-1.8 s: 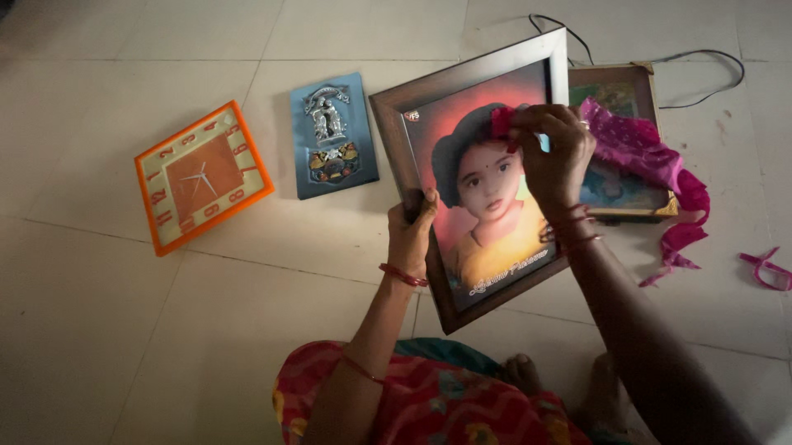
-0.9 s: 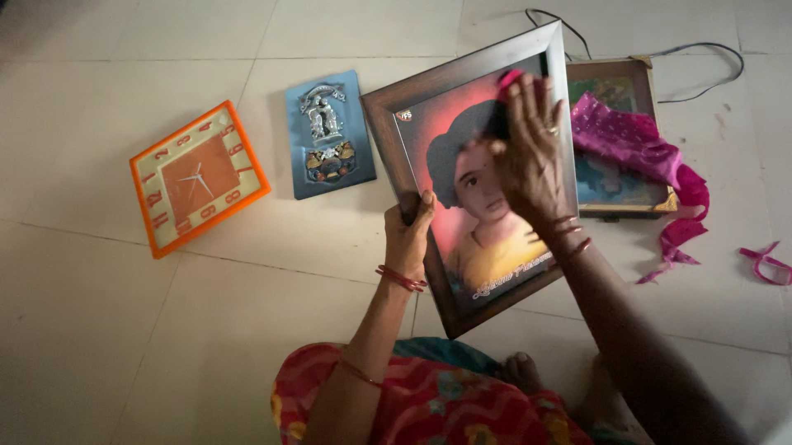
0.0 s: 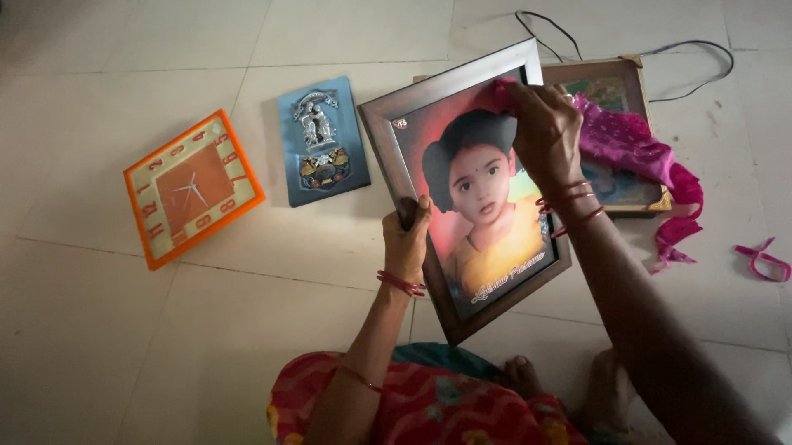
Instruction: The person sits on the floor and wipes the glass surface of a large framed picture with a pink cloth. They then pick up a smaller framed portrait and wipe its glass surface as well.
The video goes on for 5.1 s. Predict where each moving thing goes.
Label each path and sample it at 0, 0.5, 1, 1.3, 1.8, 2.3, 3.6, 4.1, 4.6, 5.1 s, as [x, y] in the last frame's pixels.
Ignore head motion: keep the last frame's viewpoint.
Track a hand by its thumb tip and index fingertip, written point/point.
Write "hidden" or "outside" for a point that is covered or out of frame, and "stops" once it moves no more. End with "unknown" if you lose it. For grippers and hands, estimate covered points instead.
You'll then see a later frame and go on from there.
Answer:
brown-framed portrait of a girl: [475, 188] [487, 188] [495, 172] [493, 169] [491, 168] [488, 171] [489, 174] [492, 179] stops
small pink wiping cloth: [502, 90] [552, 42] [504, 33] [513, 25] [523, 25] [537, 21] [499, 43] [412, 87] [403, 138] [400, 140]
left hand: [427, 200]/[424, 225] [441, 195]/[440, 217] [465, 185]/[455, 206] [462, 186]/[459, 197] [459, 187]/[459, 200] [457, 187]/[455, 201] [458, 191]/[457, 200] [461, 192]/[460, 193] [453, 191]/[451, 198] [452, 194]/[447, 206]
right hand: [521, 105]/[508, 89] [559, 57]/[555, 46] [521, 53]/[504, 33] [522, 48]/[512, 29] [525, 47]/[516, 30] [539, 44]/[528, 18] [508, 75]/[492, 43] [434, 111]/[413, 83] [425, 157]/[404, 132] [423, 159]/[403, 135]

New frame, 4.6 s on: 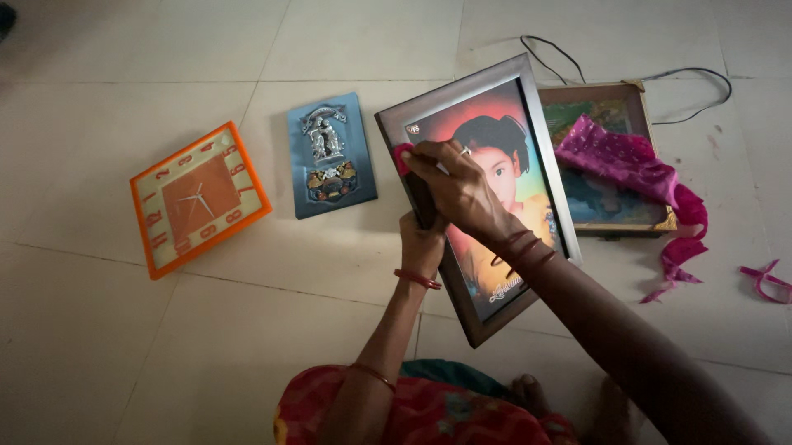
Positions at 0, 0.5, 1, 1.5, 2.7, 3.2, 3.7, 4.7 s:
brown-framed portrait of a girl: [485, 195] [483, 199] [483, 205] [485, 210] [454, 179] [427, 165] [405, 160] [393, 164]
small pink wiping cloth: [403, 157] [401, 159] [402, 152] [407, 148] [404, 221] [436, 279] [441, 287] [501, 210]
left hand: [450, 208]/[449, 215] [449, 211]/[445, 223] [452, 211]/[447, 221] [453, 213]/[448, 228] [389, 187]/[405, 194] [364, 185]/[383, 191] [340, 186]/[360, 182] [319, 193]/[329, 186]
right hand: [424, 175]/[404, 151] [422, 177]/[403, 155] [426, 175]/[404, 152] [431, 165]/[409, 145] [425, 246]/[407, 229] [455, 288]/[434, 275] [471, 286]/[441, 282] [517, 218]/[501, 211]

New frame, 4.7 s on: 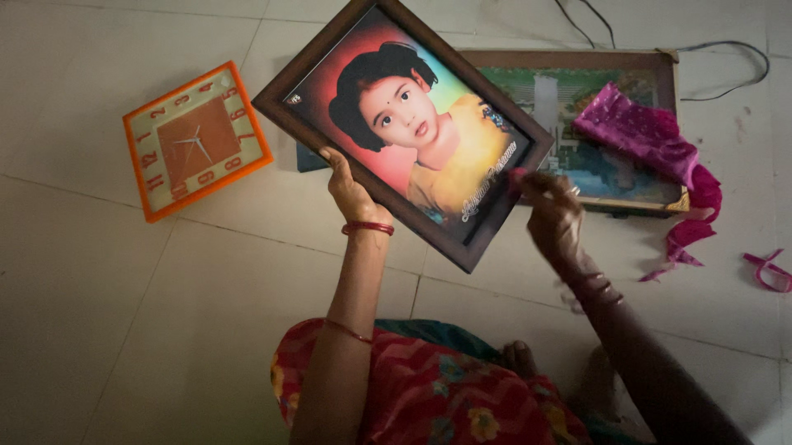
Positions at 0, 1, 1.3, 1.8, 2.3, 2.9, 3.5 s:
brown-framed portrait of a girl: [405, 125] [406, 134] [415, 133] [431, 142] [434, 147] [446, 153] [455, 158]
small pink wiping cloth: [517, 182] [492, 203] [498, 177] [481, 143] [488, 145] [467, 134] [470, 100]
left hand: [324, 153]/[335, 145] [326, 155]/[346, 145] [335, 154]/[357, 145] [354, 158]/[374, 156] [359, 159]/[378, 159] [372, 161]/[387, 175] [382, 159]/[396, 182]
right hand: [534, 192]/[517, 183] [524, 206]/[496, 201] [510, 190]/[496, 178] [497, 172]/[472, 148] [496, 173]/[477, 148] [479, 167]/[460, 134] [481, 137]/[458, 97]

